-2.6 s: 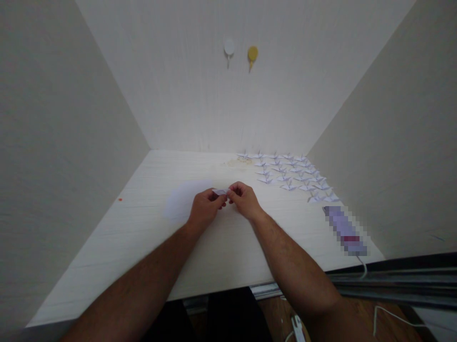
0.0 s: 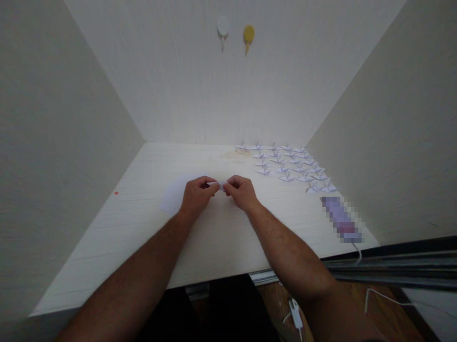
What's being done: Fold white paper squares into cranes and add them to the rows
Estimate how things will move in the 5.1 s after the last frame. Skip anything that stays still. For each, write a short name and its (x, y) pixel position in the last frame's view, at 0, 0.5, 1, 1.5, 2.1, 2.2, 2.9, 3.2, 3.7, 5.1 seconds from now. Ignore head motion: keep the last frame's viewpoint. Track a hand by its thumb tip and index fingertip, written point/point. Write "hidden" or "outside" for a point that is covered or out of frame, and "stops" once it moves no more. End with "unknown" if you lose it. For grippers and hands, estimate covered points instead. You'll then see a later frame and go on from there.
partly folded white paper crane: (221, 186) (220, 187) (221, 187) (220, 188) (221, 186) (221, 183) (226, 178) (223, 185) (218, 185) (221, 191)
left hand: (219, 186)/(218, 186) (219, 185)/(217, 187) (223, 186)/(220, 187) (219, 185)/(217, 187) (221, 184)/(218, 186) (219, 181)/(218, 184) (229, 192)/(230, 182) (223, 182)/(213, 170) (224, 184)/(221, 183) (223, 190)/(222, 191)
right hand: (223, 186)/(227, 190) (223, 185)/(227, 190) (223, 186)/(227, 191) (223, 187)/(227, 189) (224, 184)/(226, 187) (226, 182)/(227, 180) (225, 179)/(228, 179) (224, 185)/(225, 184) (223, 185)/(224, 186) (226, 189)/(222, 191)

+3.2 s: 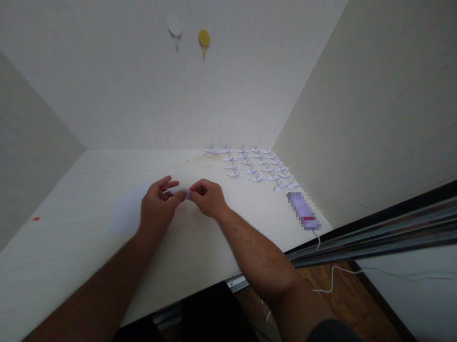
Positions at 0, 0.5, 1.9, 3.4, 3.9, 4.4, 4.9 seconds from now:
left hand: (186, 191)/(175, 179) (188, 193)/(185, 192) (188, 199)/(186, 201) (188, 195)/(186, 195) (190, 197)/(185, 196) stops

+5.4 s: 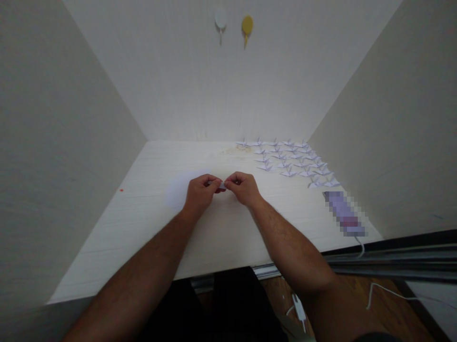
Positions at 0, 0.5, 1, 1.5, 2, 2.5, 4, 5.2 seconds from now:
partly folded white paper crane: (222, 184) (220, 178) (221, 177) stops

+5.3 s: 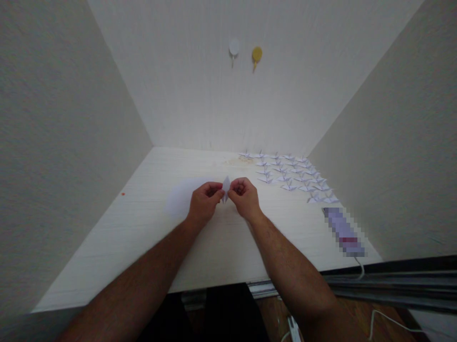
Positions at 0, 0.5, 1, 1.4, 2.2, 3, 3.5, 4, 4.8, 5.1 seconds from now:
partly folded white paper crane: (226, 187) (226, 189) (225, 189) (226, 189) (226, 194) (227, 201) (225, 197) (225, 194) stops
right hand: (228, 191)/(232, 185) (228, 191)/(229, 192) (227, 192)/(229, 191) (228, 194)/(230, 192) (226, 194)/(231, 192) (230, 199)/(229, 196) (225, 198)/(229, 196) (223, 199)/(232, 191) (224, 195)/(229, 192) (225, 194)/(229, 195)

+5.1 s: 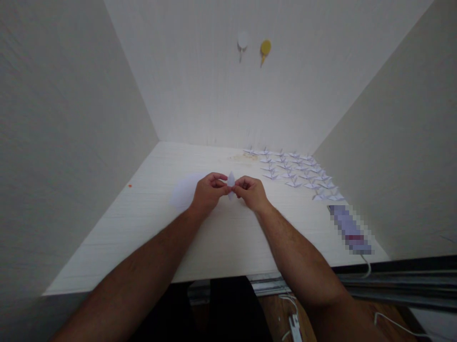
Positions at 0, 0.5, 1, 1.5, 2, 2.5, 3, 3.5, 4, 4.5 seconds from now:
partly folded white paper crane: (231, 184) (232, 185) (230, 183) (231, 186) (232, 190) stops
left hand: (234, 188)/(226, 180) (232, 185)/(231, 182) (233, 185)/(228, 182) (232, 188)/(228, 185) (232, 188)/(228, 186) (231, 191)/(229, 188) (233, 189)/(228, 188) (233, 188)/(229, 187) (232, 188)/(228, 192) (233, 185)/(232, 188)

